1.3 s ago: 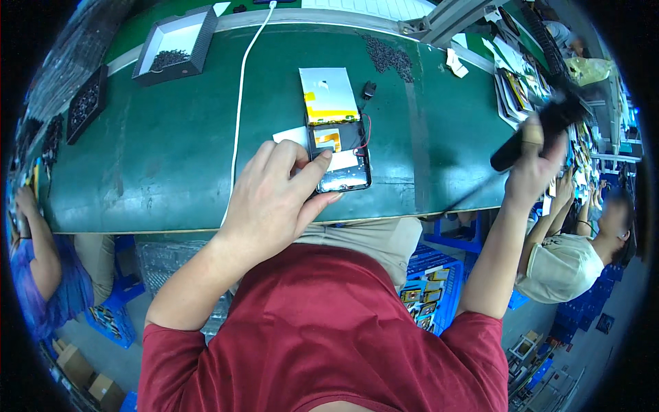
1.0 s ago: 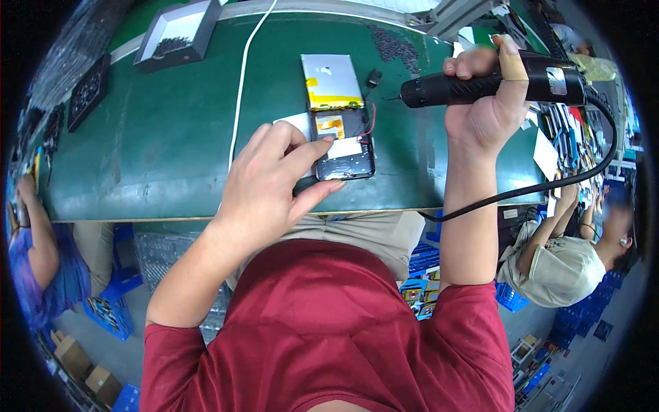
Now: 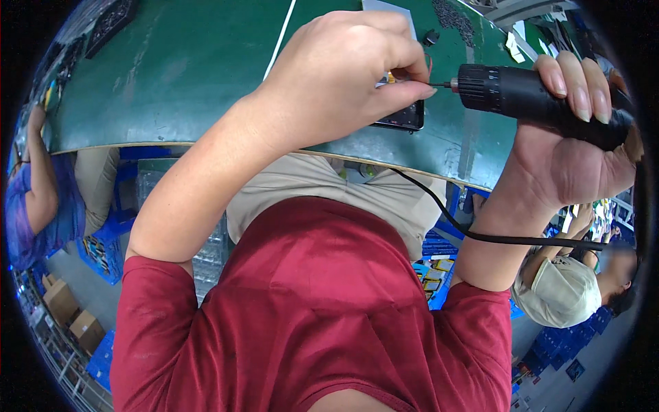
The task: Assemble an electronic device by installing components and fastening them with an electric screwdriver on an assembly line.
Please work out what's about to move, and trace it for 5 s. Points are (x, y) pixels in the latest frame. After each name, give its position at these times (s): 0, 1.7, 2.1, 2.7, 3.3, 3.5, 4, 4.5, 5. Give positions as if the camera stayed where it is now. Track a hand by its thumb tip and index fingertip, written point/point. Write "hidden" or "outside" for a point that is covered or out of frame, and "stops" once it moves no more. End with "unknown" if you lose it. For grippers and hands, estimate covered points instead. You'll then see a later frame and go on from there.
black electric screwdriver: (546, 101) (537, 89) (532, 83) (530, 71) (554, 54) (545, 51) (544, 79) (551, 83) (548, 73)
black electronic device with attached battery: (402, 109) (395, 95) (395, 93) (394, 94) (393, 87) (397, 88) (401, 97) stops
left hand: (413, 87)/(410, 75) (379, 138)/(395, 93) (379, 138)/(393, 93) (383, 135)/(394, 92) (373, 138)/(387, 90) (378, 137)/(389, 82) (419, 84)/(414, 69) (390, 87)/(386, 76) (380, 116)/(373, 66)

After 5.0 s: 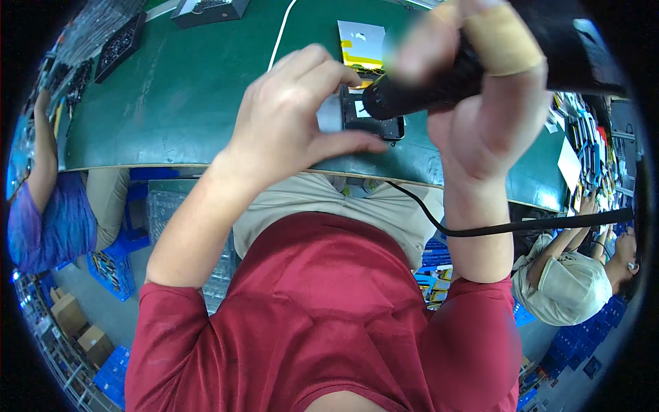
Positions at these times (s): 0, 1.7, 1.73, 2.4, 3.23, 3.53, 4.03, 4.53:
black electric screwdriver: (489, 64) (392, 37) (400, 37) (520, 42) (518, 98) (518, 110) (509, 110) (498, 120)
black electronic device with attached battery: (371, 111) (358, 115) (362, 113) (386, 127) (386, 127) (386, 127) (386, 127) (372, 105)
left hand: (362, 132)/(349, 87) (365, 135)/(348, 75) (366, 134)/(349, 73) (359, 155)/(339, 66) (390, 110)/(387, 99) (392, 116)/(390, 104) (387, 114)/(385, 99) (352, 145)/(364, 124)
right hand: outside (296, 35)/(322, 25) (305, 32)/(328, 25) (524, 6)/(524, 11) unknown

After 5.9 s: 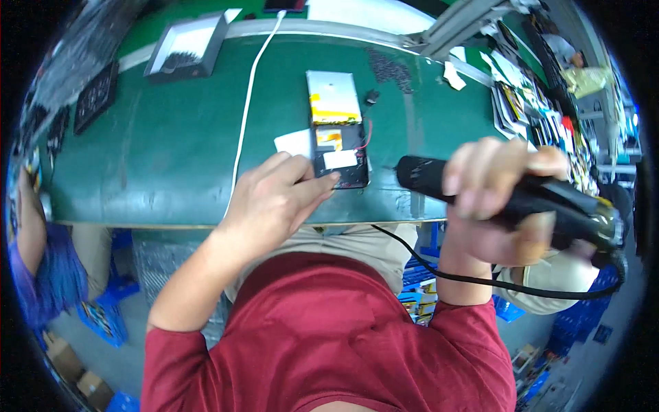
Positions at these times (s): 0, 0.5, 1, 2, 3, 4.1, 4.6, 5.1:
black electric screwdriver: (505, 196) (495, 73) (496, 85) (500, 104) (504, 133) (448, 145) (421, 104) (351, 138)
left hand: (326, 193)/(332, 182) (315, 189)/(310, 178) (344, 124)/(339, 110) (388, 90)/(386, 82) (371, 132)/(374, 123) (333, 163)/(330, 155) (337, 172)/(320, 111) (334, 178)/(307, 137)
right hand: (540, 223)/(539, 151) (500, 39)/(494, 42) (521, 51)/(501, 47) (534, 71)/(517, 73) (563, 125)/(569, 111) (553, 139)/(477, 49) (374, 27)/(380, 24) (274, 55)/(286, 55)

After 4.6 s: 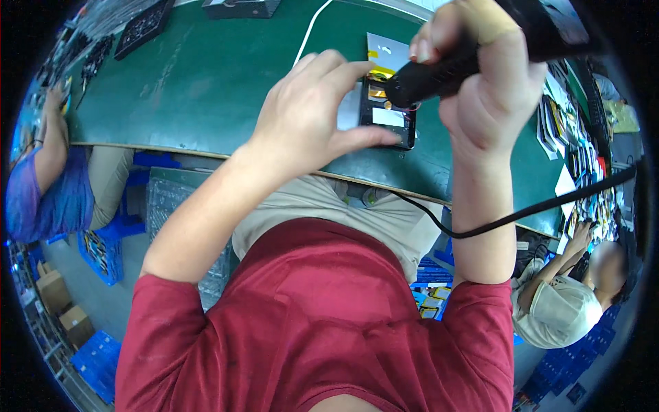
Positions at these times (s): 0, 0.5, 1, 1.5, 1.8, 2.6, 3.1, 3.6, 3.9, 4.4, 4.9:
black electric screwdriver: (484, 46) (421, 45) (391, 50) (451, 32) (555, 104) (514, 134) stops
black electronic device with attached battery: (388, 114) (387, 117) (386, 117) (390, 117) (387, 116) (381, 119) (388, 119) (376, 116) (367, 114) (428, 119) (573, 109)
left hand: (382, 131)/(376, 67) (376, 140)/(357, 93) (377, 141)/(353, 101) (378, 141)/(356, 95) (375, 93)/(349, 58) (396, 47)/(383, 32) (373, 157)/(387, 123) (377, 13)/(370, 4) (373, 9)/(364, 2) (376, 12)/(365, 6) (372, 17)/(361, 13)
right hand: outside outside outside/(352, 5) outside (536, 65)/(545, 64) (405, 113)/(435, 66) (414, 110)/(419, 90) (356, 155)/(384, 95) (345, 147)/(376, 99) (414, 147)/(435, 118) (564, 105)/(575, 104)

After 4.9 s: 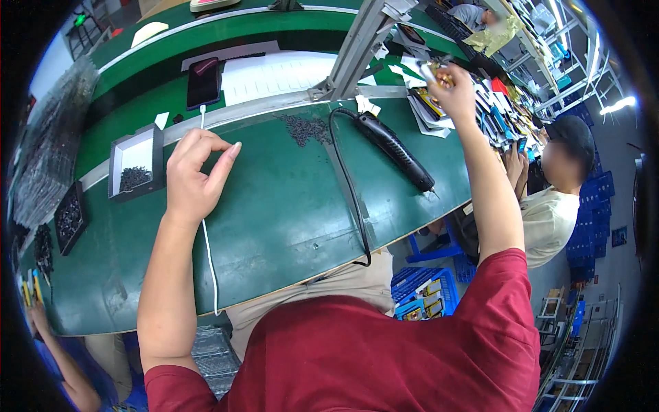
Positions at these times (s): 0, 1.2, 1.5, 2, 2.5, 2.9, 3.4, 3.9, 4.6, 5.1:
black electronic device with attached battery: (439, 78) (434, 100) stops
left hand: (232, 148)/(222, 149) (244, 146)/(231, 148) (242, 147)/(232, 149) (234, 148)/(224, 150) (231, 144)/(222, 148) (227, 135)/(216, 141) (249, 160)/(241, 159) (197, 209)/(190, 218) (185, 231)/(180, 239) outside/(353, 374)
right hand: (429, 81)/(438, 71) (429, 100)/(436, 92) (432, 103)/(438, 94) (420, 124)/(442, 100) (303, 279)/(303, 272) (294, 266)/(296, 263) (295, 264)/(292, 260) (308, 330)/(285, 310) unknown

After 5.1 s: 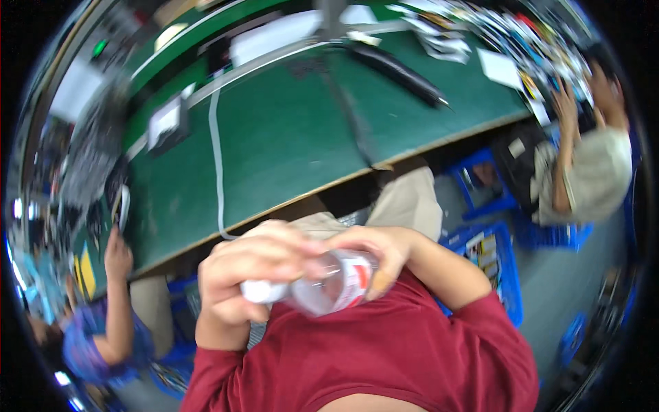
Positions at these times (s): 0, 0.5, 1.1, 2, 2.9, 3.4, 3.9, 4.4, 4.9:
clear water bottle with red and white label: (332, 280) (336, 255) (391, 314) hidden hidden (403, 359) (334, 234) (364, 267) hidden
white bottle cap: (258, 290) (281, 246) (169, 160) (180, 161) (181, 159) (167, 185) (266, 231) (297, 276) hidden
left hand: (261, 332)/(297, 271) (293, 264)/(286, 227) (177, 158)/(169, 154) (185, 157)/(179, 159) (186, 154)/(180, 155) (172, 187)/(165, 170) (279, 254)/(263, 214) (307, 298)/(295, 262) (194, 88)/(194, 85)
right hand: (371, 302)/(312, 266) (345, 277)/(342, 227) (363, 268)/(356, 223) unknown

